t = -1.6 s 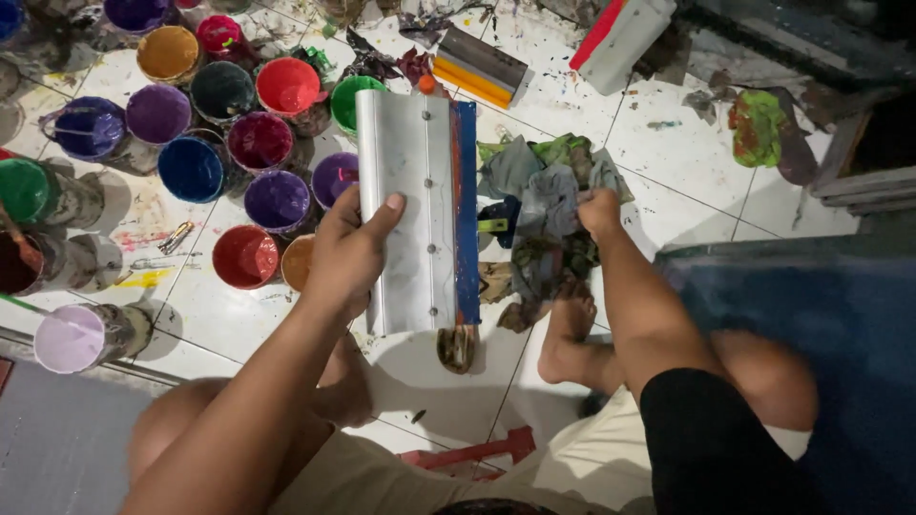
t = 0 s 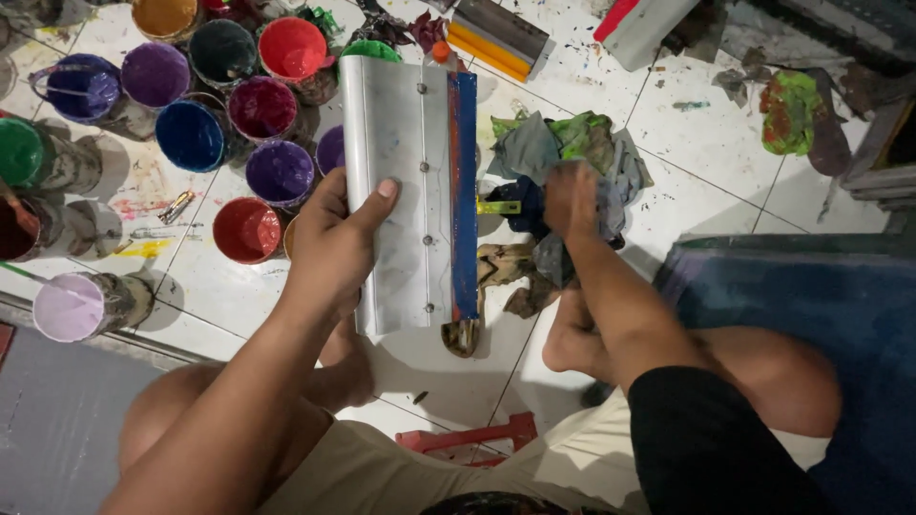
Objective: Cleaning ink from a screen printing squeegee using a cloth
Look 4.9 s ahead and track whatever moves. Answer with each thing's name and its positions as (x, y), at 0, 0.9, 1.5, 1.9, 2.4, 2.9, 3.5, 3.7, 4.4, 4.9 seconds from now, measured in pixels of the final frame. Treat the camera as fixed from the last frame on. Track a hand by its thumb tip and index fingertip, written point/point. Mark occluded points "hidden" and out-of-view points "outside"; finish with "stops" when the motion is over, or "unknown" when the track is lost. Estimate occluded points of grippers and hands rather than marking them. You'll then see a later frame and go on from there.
aluminum squeegee with blue-inked red blade: (411, 196) (420, 222) (431, 260) (447, 258) (476, 257) (491, 271) (490, 278) (482, 280) (486, 282) (466, 265)
dark navy cloth: (521, 205) (638, 146) (816, 192) (841, 236) (863, 304) outside (824, 494) (772, 491) (722, 479) (621, 462)
left hand: (396, 176)/(388, 174) (402, 201)/(400, 185) (401, 245)/(404, 212) (413, 252)/(416, 207) (436, 263)/(431, 199) (462, 274)/(456, 223) (467, 271)/(461, 240) (463, 280)/(455, 252) (475, 279)/(463, 252) (451, 259)/(441, 232)
right hand: (574, 185)/(573, 168) (664, 123)/(662, 97) (878, 122)/(829, 97) (807, 150)/(818, 108) (768, 136)/(800, 113) (686, 183)/(683, 151) (625, 190)/(608, 164) (613, 188)/(596, 171) (598, 190)/(583, 180) (552, 212)/(534, 202)

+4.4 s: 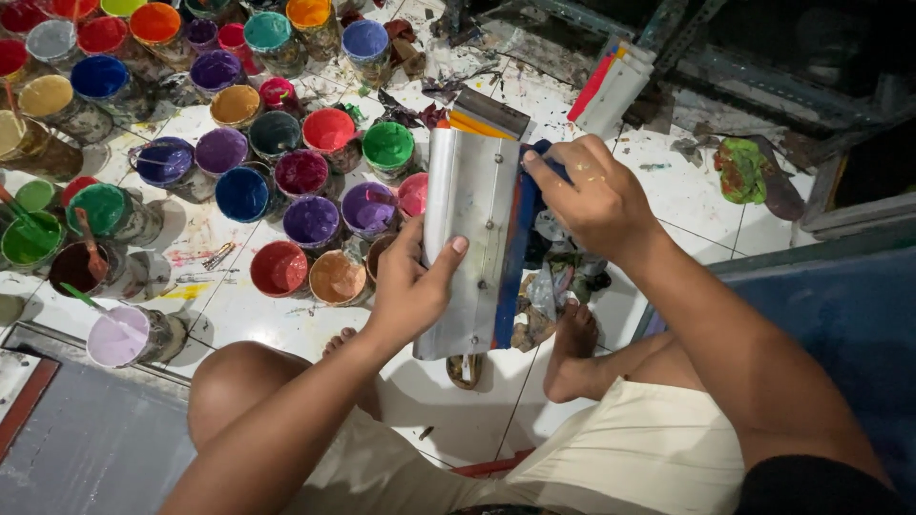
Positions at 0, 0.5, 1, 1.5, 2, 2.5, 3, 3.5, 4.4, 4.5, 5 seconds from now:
aluminum squeegee with blue-inked red blade: (472, 243) (458, 232) (437, 216) (394, 182) (361, 161) (395, 171) (412, 185) (420, 192) (437, 206) (443, 210) (460, 224)
dark navy cloth: (544, 172) (523, 215) (509, 227) (485, 252) (518, 246) (577, 200) (594, 204) (583, 202) (596, 167) (590, 168) (565, 161)
left hand: (463, 237)/(455, 224) (446, 224)/(439, 210) (422, 210)/(413, 196) (379, 178)/(373, 174) (336, 157)/(333, 151) (375, 179)/(371, 159) (392, 187)/(392, 168) (399, 193)/(399, 177) (416, 202)/(418, 187) (420, 205)/(424, 186) (432, 208)/(433, 200)
right hand: (544, 167)/(534, 162) (518, 192)/(504, 185) (502, 216)/(485, 206) (491, 243)/(473, 241) (524, 256)/(514, 257) (615, 190)/(605, 137) (624, 185)/(628, 179) (617, 168)/(646, 167) (649, 113)/(637, 100) (634, 112)/(638, 108) (601, 137)/(612, 123)

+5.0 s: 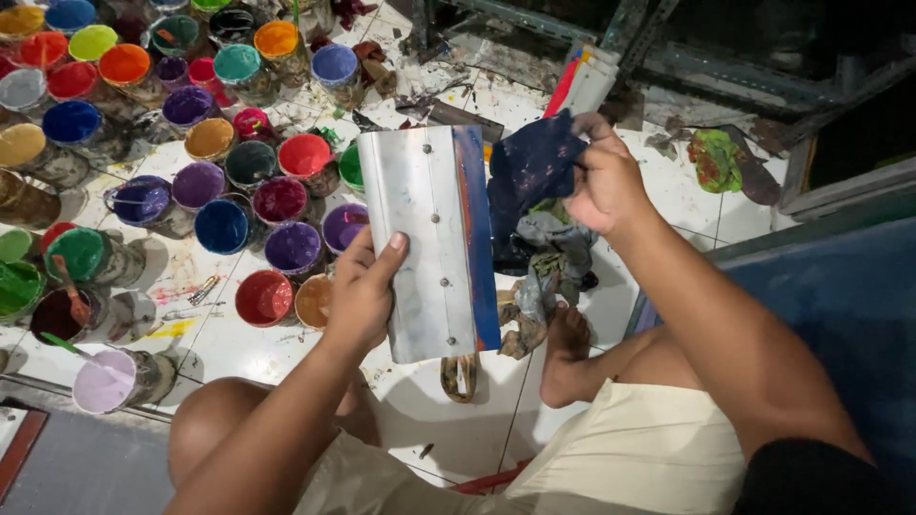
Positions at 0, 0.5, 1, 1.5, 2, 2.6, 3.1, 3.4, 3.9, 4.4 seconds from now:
aluminum squeegee with blue-inked red blade: (431, 243) (431, 247) (441, 254) (444, 258) (429, 249) (397, 225) (383, 216) (377, 211) (334, 179) (373, 195)
dark navy cloth: (531, 172) (528, 174) (549, 196) (514, 199) (497, 235) (492, 275) (491, 289) (495, 289) (526, 260) (530, 220)
left hand: (401, 230)/(403, 221) (402, 231)/(404, 223) (419, 234)/(418, 228) (425, 241)/(423, 235) (409, 227)/(408, 225) (371, 208)/(374, 210) (357, 200)/(360, 204) (349, 196)/(352, 200) (302, 180)/(306, 174) (373, 222)/(342, 200)
right hand: (563, 146)/(573, 131) (545, 158)/(557, 134) (547, 153)/(535, 134) (510, 176)/(486, 165) (486, 218)/(465, 206) (479, 260)/(449, 257) (481, 275)/(453, 275) (489, 287)/(463, 290) (541, 244)/(513, 242) (556, 178)/(536, 184)

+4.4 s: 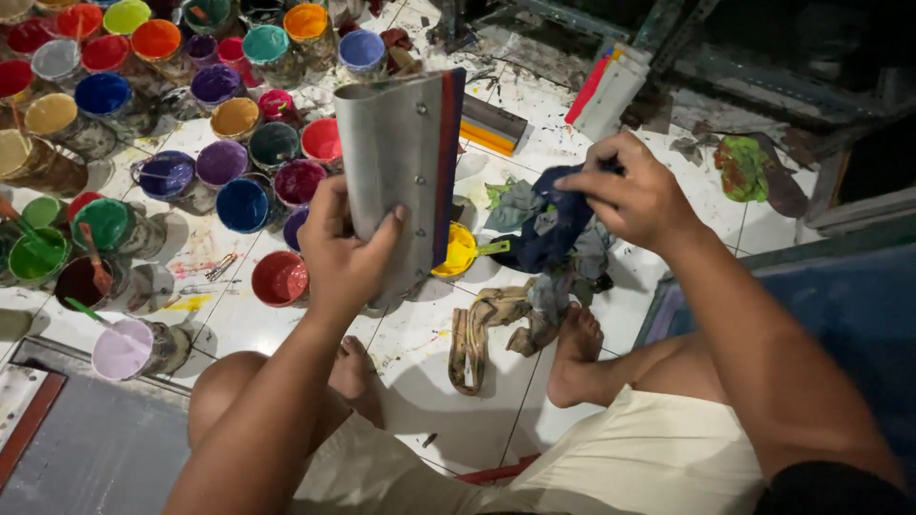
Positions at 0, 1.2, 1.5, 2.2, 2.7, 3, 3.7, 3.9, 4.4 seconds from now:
aluminum squeegee with blue-inked red blade: (401, 183) (414, 196) (414, 166) (476, 312) (483, 289) (495, 278) (480, 251) (454, 237) (398, 171)
dark navy cloth: (555, 217) (571, 207) (563, 213) (542, 187) (528, 203) (532, 201) (572, 162) (569, 182) (549, 182)
left hand: (399, 210)/(370, 186) (414, 202)/(425, 186) (412, 197)/(388, 165) (477, 314)/(477, 317) (473, 311)/(480, 308) (455, 286)/(491, 293) (473, 246)/(463, 214) (440, 214)/(414, 168) (366, 161)/(299, 89)
right hand: (585, 176)/(564, 181) (594, 172)/(591, 156) (591, 181)/(568, 177) (540, 247)/(526, 175) (544, 245)/(528, 216) (541, 238)/(535, 216) (567, 160)/(567, 144) (586, 156)/(588, 131) (573, 144)/(562, 138)

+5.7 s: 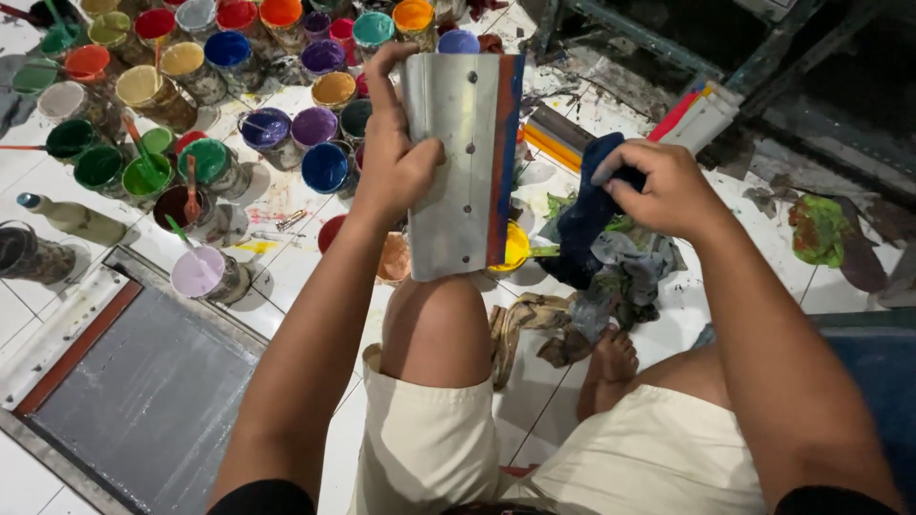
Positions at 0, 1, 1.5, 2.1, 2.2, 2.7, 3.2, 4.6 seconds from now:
aluminum squeegee with blue-inked red blade: (462, 164) (453, 168) (453, 161) (456, 166) (456, 167) (463, 171) (460, 175) (498, 158)
dark navy cloth: (591, 207) (591, 212) (590, 210) (589, 212) (590, 212) (590, 216) (593, 196) (617, 237)
left hand: (429, 143)/(410, 58) (424, 74)/(448, 16) (437, 38)/(425, 58) (427, 36)/(429, 59) (430, 37)/(429, 63) (456, 67)/(460, 46) (503, 130)/(458, 51) (522, 131)/(482, 56)
right hand: (611, 184)/(598, 179) (614, 189)/(597, 186) (612, 190)/(594, 186) (614, 188)/(598, 187) (615, 188)/(598, 187) (615, 192)/(597, 189) (614, 164)/(622, 130) (642, 249)/(625, 244)

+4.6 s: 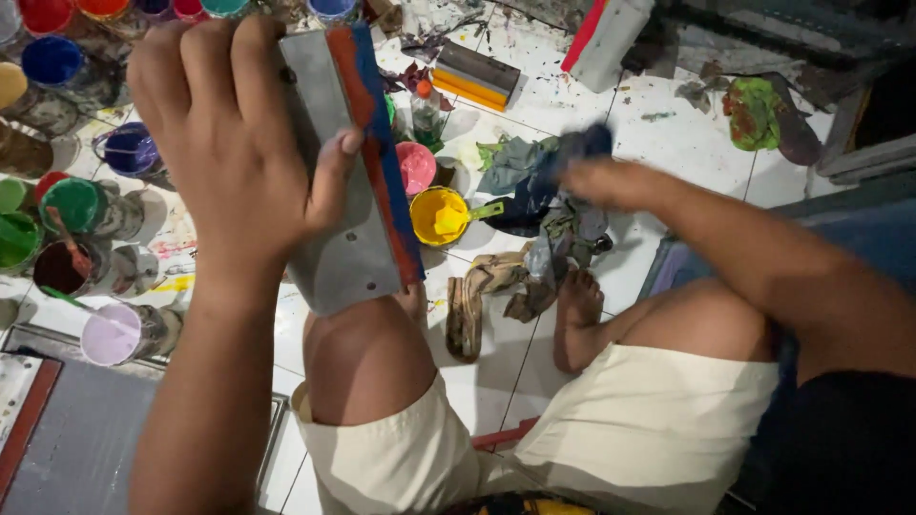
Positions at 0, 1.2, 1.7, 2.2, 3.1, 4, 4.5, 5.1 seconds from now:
aluminum squeegee with blue-inked red blade: (341, 172) (351, 124) (361, 120) (365, 118) (316, 181) (334, 199) stops
dark navy cloth: (551, 179) (547, 187) (541, 186) (547, 190) (579, 105) (628, 116) (679, 98) (491, 173)
left hand: (352, 135)/(273, 35) (348, 97)/(274, 13) (358, 94)/(286, 12) (368, 100)/(299, 20) (330, 118)/(272, 32) (337, 132)/(294, 44) (335, 136)/(292, 39) (318, 129)/(284, 40)
right hand: (579, 187)/(561, 184) (593, 189)/(576, 175) (568, 204)/(553, 173) (584, 170)/(578, 156) (607, 58)/(608, 45) outside outside (473, 97)/(457, 86)

